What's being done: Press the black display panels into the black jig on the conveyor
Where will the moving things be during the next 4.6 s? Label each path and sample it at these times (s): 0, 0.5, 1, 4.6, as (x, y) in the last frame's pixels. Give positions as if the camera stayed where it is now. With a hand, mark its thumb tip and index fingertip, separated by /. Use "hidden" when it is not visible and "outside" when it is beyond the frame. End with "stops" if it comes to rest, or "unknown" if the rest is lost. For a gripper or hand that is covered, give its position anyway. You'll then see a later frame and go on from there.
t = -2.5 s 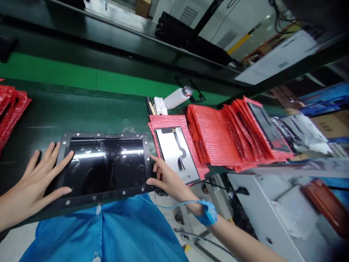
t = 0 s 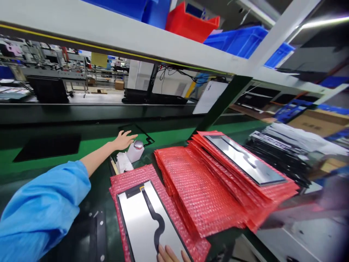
black display panel: (150, 226) (150, 226) (150, 226) outside
thin black bezel frame: (136, 133) (136, 133) (116, 138) hidden
left hand: (133, 143)/(135, 136) (127, 142)/(130, 136) (115, 142)/(113, 138) outside

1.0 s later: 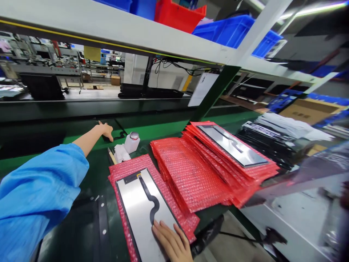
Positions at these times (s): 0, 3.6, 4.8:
black display panel: (146, 217) (58, 258) (59, 257)
left hand: (113, 135)/(111, 132) outside outside/(2, 254)
right hand: (157, 255)/(153, 226) (71, 223)/(97, 194) (94, 210)/(97, 200)

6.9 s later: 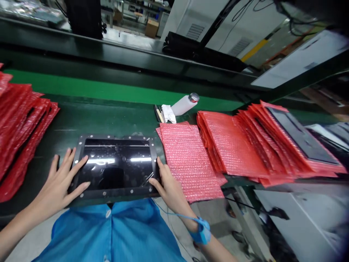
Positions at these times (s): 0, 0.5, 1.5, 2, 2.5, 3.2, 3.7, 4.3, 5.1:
black display panel: (116, 164) (112, 176) (117, 172) (117, 74) hidden hidden hidden hidden hidden
stack of silver-backed display panels: outside outside outside outside outside outside (60, 146) (100, 100) (96, 102)
bunch of red bubble wrap sleeves: outside outside outside outside outside outside (79, 170) (100, 71) (104, 65)
left hand: (85, 181)/(86, 157) (77, 173)/(83, 156) (87, 176)/(86, 160) (104, 63)/(104, 65) unknown
right hand: (152, 176)/(157, 156) (150, 179)/(151, 161) (124, 139)/(120, 128) (173, 141)/(166, 129) unknown

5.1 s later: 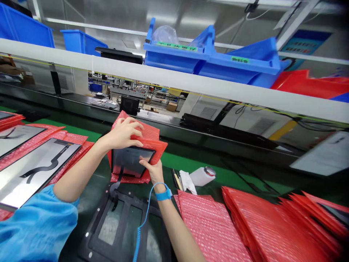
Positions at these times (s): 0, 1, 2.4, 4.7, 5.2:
left hand: (143, 145)/(139, 142) (147, 135)/(148, 137) (125, 126)/(127, 128) unknown

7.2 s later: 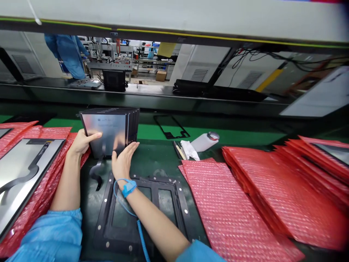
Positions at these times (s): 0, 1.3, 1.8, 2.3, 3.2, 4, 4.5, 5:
right hand: (115, 152)/(134, 142) (139, 136)/(138, 137) (137, 129)/(136, 130) (138, 139)/(138, 141) (137, 141)/(137, 143) (131, 133)/(130, 134) (130, 138)/(130, 138) (130, 134)/(128, 135)

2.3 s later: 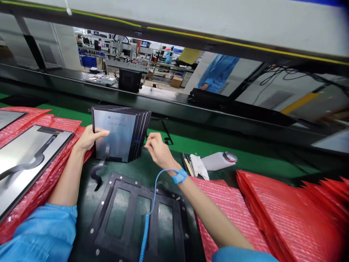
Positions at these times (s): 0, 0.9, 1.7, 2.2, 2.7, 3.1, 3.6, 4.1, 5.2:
right hand: (146, 145)/(147, 146) (145, 146)/(145, 148) (141, 137)/(139, 137) (138, 142)/(138, 142) (139, 138)/(137, 138) (140, 147)/(138, 148) (136, 138)/(135, 138) (137, 147)/(137, 148) (141, 143)/(140, 143)

